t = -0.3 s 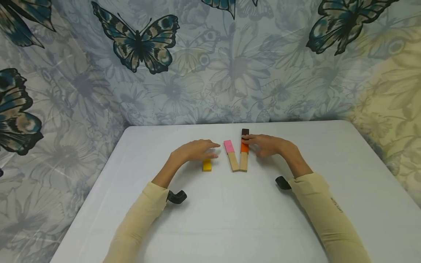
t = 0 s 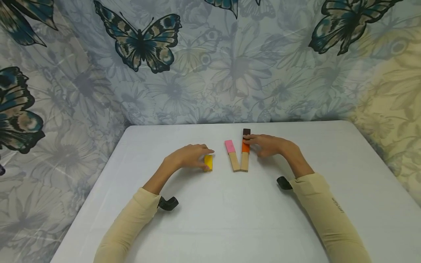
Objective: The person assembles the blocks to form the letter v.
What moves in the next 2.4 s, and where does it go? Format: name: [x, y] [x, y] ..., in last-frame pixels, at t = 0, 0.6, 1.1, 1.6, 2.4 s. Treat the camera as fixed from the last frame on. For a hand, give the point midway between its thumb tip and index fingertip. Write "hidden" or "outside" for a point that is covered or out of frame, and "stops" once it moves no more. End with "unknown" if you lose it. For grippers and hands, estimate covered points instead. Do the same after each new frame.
yellow wooden block: [209, 163] [208, 162] [219, 139] [226, 130] [227, 135]
left hand: [217, 162] [215, 163] [226, 141] [232, 131] [234, 135]

